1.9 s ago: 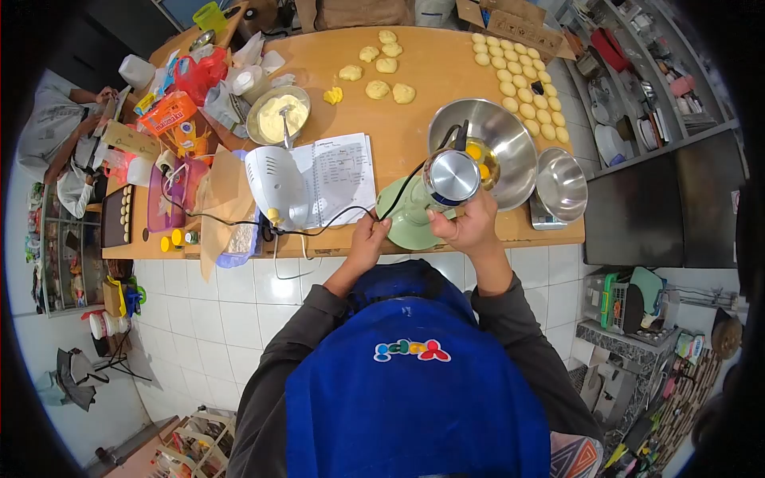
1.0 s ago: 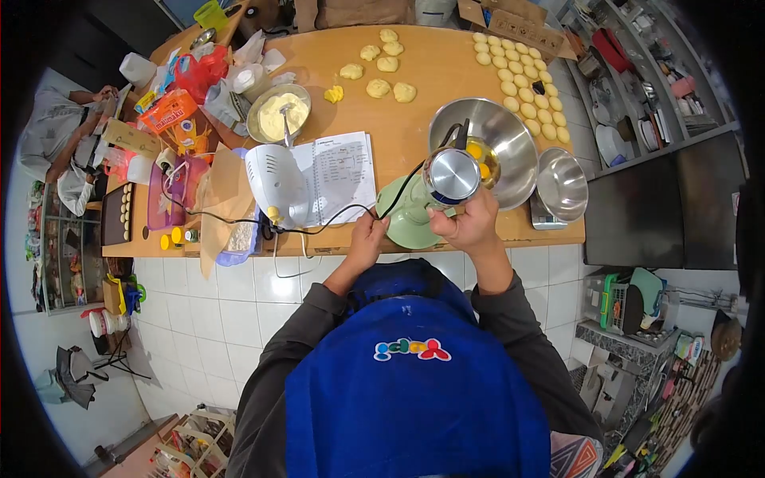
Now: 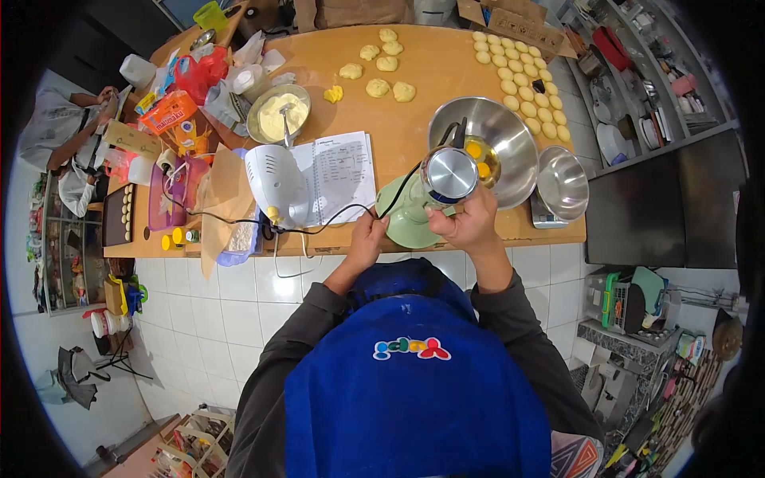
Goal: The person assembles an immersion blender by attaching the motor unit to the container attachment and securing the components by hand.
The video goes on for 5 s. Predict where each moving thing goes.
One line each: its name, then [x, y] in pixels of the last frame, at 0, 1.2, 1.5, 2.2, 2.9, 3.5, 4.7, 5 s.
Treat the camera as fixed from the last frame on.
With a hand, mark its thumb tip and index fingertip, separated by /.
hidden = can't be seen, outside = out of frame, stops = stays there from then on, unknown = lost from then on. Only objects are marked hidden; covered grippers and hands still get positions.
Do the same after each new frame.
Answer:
left hand: [385, 218]/[386, 207] [385, 217]/[387, 206] [386, 217]/[388, 206] [384, 217]/[387, 206] [379, 217]/[385, 209] [363, 220]/[376, 224] [375, 221]/[385, 224] [375, 224]/[385, 225]
right hand: [423, 208]/[440, 172] [424, 210]/[445, 166] [424, 209]/[446, 163] [424, 210]/[446, 164] [420, 209]/[440, 169] [436, 172]/[440, 150] [430, 174]/[455, 146] [428, 175]/[449, 148]

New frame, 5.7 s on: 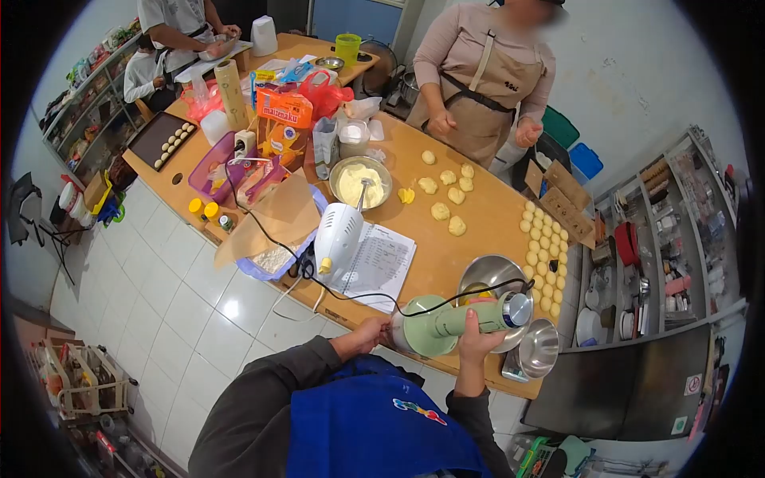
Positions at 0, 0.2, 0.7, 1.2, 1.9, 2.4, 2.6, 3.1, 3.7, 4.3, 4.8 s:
green immersion blender with chopper container: [454, 321] [454, 322] [453, 322] [480, 308] [477, 310] [484, 332] [487, 333] [474, 334] [468, 333] [457, 343] [449, 339]
left hand: [390, 319]/[398, 326] [390, 318]/[397, 326] [389, 322]/[399, 328] [384, 304]/[382, 315] [383, 308]/[386, 320] [388, 313]/[390, 328] [388, 319]/[390, 333] [380, 314]/[383, 331] [383, 324]/[386, 340] stops
right hand: [471, 310]/[491, 301] [469, 311]/[489, 301] [468, 313]/[486, 302] [522, 292]/[535, 275] [510, 304]/[541, 272] [502, 338]/[542, 299] [494, 341]/[543, 298] [469, 339]/[518, 294] [489, 347]/[510, 289] [457, 357]/[490, 304] [446, 355]/[468, 311]

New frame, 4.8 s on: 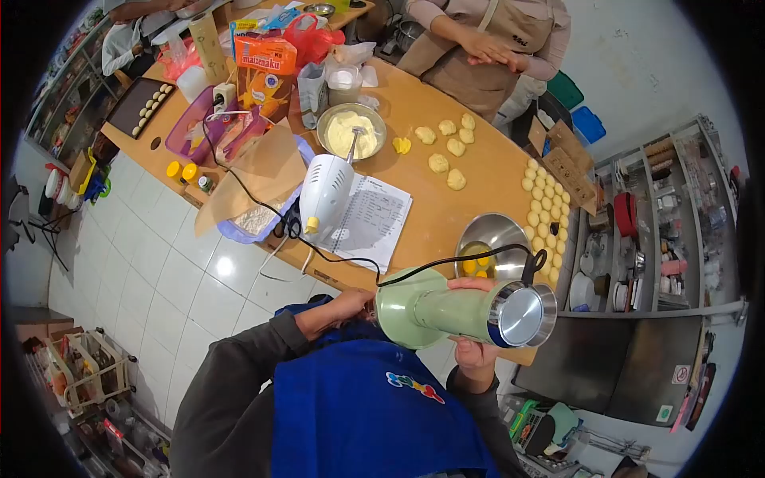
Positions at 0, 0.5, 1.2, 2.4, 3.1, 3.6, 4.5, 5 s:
green immersion blender with chopper container: [449, 311] [447, 310] [439, 312] [443, 287] [450, 277] stops
left hand: [376, 293]/[382, 308] [374, 293]/[382, 306] [377, 292]/[383, 304] [380, 280]/[387, 289] [396, 266]/[405, 273] [400, 269]/[409, 272] stops
right hand: [449, 339]/[476, 288] [444, 341]/[468, 294] [446, 342]/[460, 294] [460, 308]/[476, 269] [472, 294]/[484, 258] [480, 291]/[486, 257] [470, 301]/[479, 269] [472, 297]/[478, 273]

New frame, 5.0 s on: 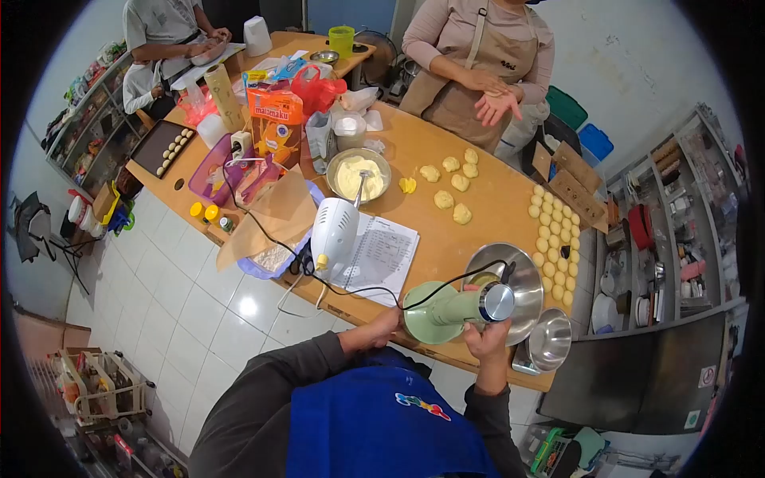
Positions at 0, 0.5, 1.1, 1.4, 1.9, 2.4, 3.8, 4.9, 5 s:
left hand: [408, 302]/[418, 309] [406, 304]/[417, 310] [405, 306]/[414, 310] [406, 305]/[417, 307] [412, 315]/[417, 303] [413, 324]/[410, 303] [411, 322]/[406, 285] [411, 323]/[413, 296] [411, 323]/[414, 295]

